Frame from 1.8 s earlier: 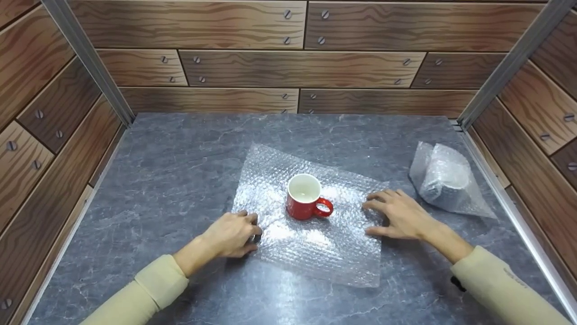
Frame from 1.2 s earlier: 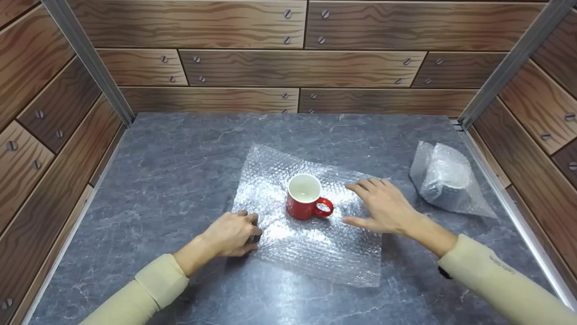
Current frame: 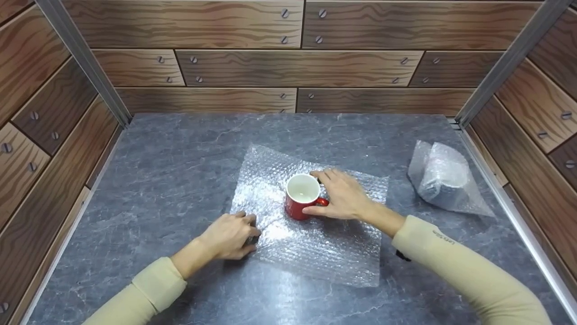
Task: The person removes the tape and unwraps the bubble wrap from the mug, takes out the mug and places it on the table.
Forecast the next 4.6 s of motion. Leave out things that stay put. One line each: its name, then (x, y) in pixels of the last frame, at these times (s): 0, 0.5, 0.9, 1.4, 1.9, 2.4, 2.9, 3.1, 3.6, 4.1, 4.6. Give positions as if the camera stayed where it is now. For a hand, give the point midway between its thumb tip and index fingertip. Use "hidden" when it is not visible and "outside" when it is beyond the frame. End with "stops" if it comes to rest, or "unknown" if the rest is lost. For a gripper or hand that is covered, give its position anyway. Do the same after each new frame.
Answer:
red mug with white inside: (303, 197) (303, 196) (303, 196) (304, 197) (313, 193) (327, 184) (343, 170) (349, 165) (360, 159) (369, 157) (370, 159)
flat bubble wrap sheet: (308, 217) (308, 217) (308, 217) (308, 217) (308, 217) (308, 217) (305, 215) (301, 214) (294, 214) (289, 213) (288, 213)
left hand: (266, 244) (267, 244) (267, 245) (268, 244) (269, 244) (266, 245) (263, 244) (261, 243) (253, 243) (249, 244) (248, 244)
right hand: (315, 195) (312, 198) (310, 198) (311, 199) (320, 196) (335, 187) (350, 174) (356, 169) (368, 163) (377, 161) (378, 161)

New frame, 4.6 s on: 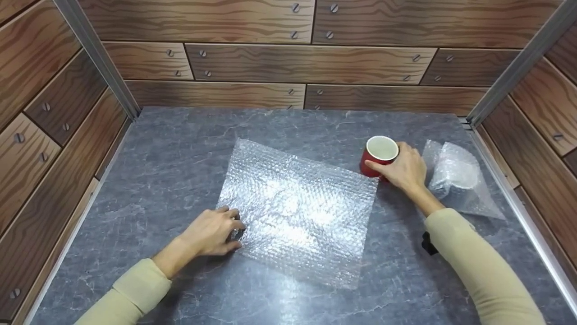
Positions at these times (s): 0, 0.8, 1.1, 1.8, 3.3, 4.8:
flat bubble wrap sheet: (295, 209) (295, 209) (295, 209) (295, 209) (280, 207) (268, 188)
left hand: (253, 239) (253, 239) (254, 239) (253, 239) (239, 226) (290, 237)
right hand: (386, 160) (389, 157) (391, 155) (363, 178) (342, 221) (320, 219)

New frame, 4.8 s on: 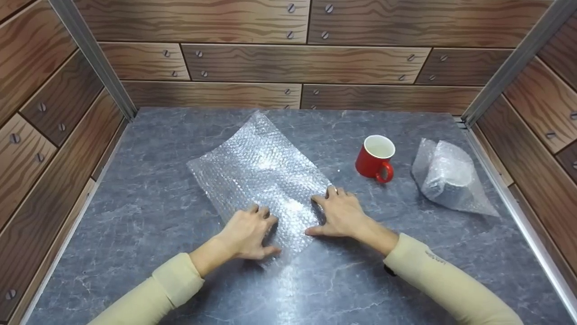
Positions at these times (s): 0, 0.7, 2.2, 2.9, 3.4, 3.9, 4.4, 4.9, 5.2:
flat bubble wrap sheet: (264, 187) (261, 182) (253, 172) (247, 169) (241, 167) (228, 166) (220, 165) (206, 164) (199, 162)
left hand: (286, 236) (284, 238) (260, 222) (272, 214) (263, 217) (249, 216) (238, 215) (225, 212) (218, 210)
right hand: (317, 218) (315, 215) (307, 217) (297, 215) (301, 212) (319, 207) (348, 200) (380, 184) (402, 177)

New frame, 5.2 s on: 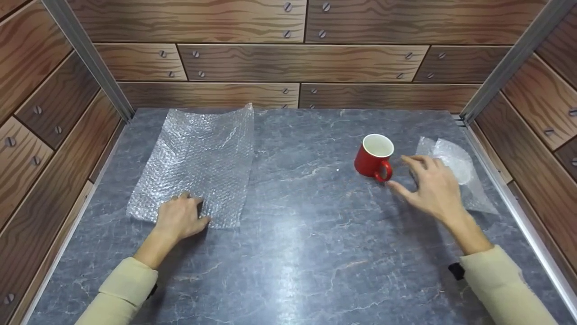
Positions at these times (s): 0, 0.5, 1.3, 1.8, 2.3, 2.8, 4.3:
flat bubble wrap sheet: (197, 163) (187, 163) (175, 162) (166, 162) (161, 162) stops
bubble-wrapped mug bundle: (450, 171) (450, 171) (450, 171) (446, 171) (446, 171) (447, 172) (432, 204)
left hand: (217, 211) (206, 211) (194, 210) (185, 209) (179, 209) (177, 208) (189, 209)
right hand: (401, 176) (427, 169) (440, 165) (442, 163) (442, 163) (442, 168) (431, 203)

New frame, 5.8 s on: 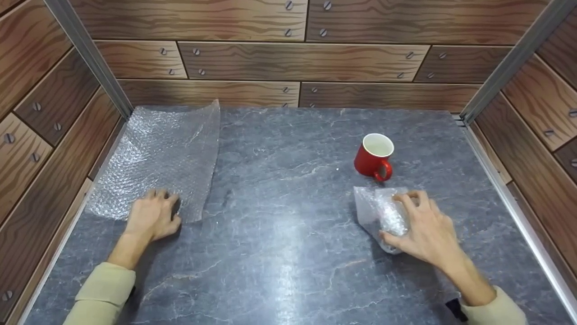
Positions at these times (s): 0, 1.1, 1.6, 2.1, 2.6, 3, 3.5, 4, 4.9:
bubble-wrapped mug bundle: (390, 218) (363, 214) (348, 210) (333, 208) (325, 207) (322, 206) (318, 205) (313, 204) (307, 204)
left hand: (189, 207) (189, 208) (190, 208) (190, 208) (187, 207) (197, 201) (240, 197) (273, 204) (295, 208)
right hand: (393, 218) (364, 217) (350, 214) (336, 212) (328, 212) (325, 211) (322, 211) (318, 211) (312, 211)

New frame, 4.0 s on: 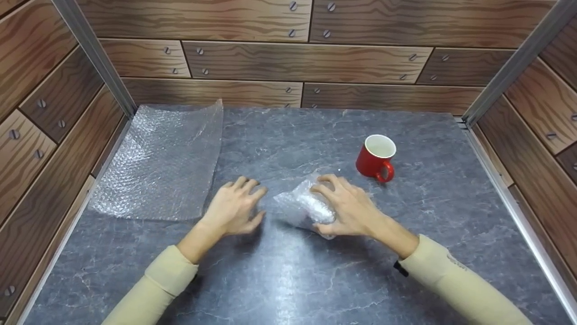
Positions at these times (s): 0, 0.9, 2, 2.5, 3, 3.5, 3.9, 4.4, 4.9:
left hand: (274, 203) (297, 208) (298, 210) (296, 214) (295, 217) (294, 221) (296, 223) (291, 215) (294, 204)
right hand: (319, 211) (314, 211) (316, 213) (325, 216) (328, 217) (329, 215) (330, 213) (335, 213) (340, 213)

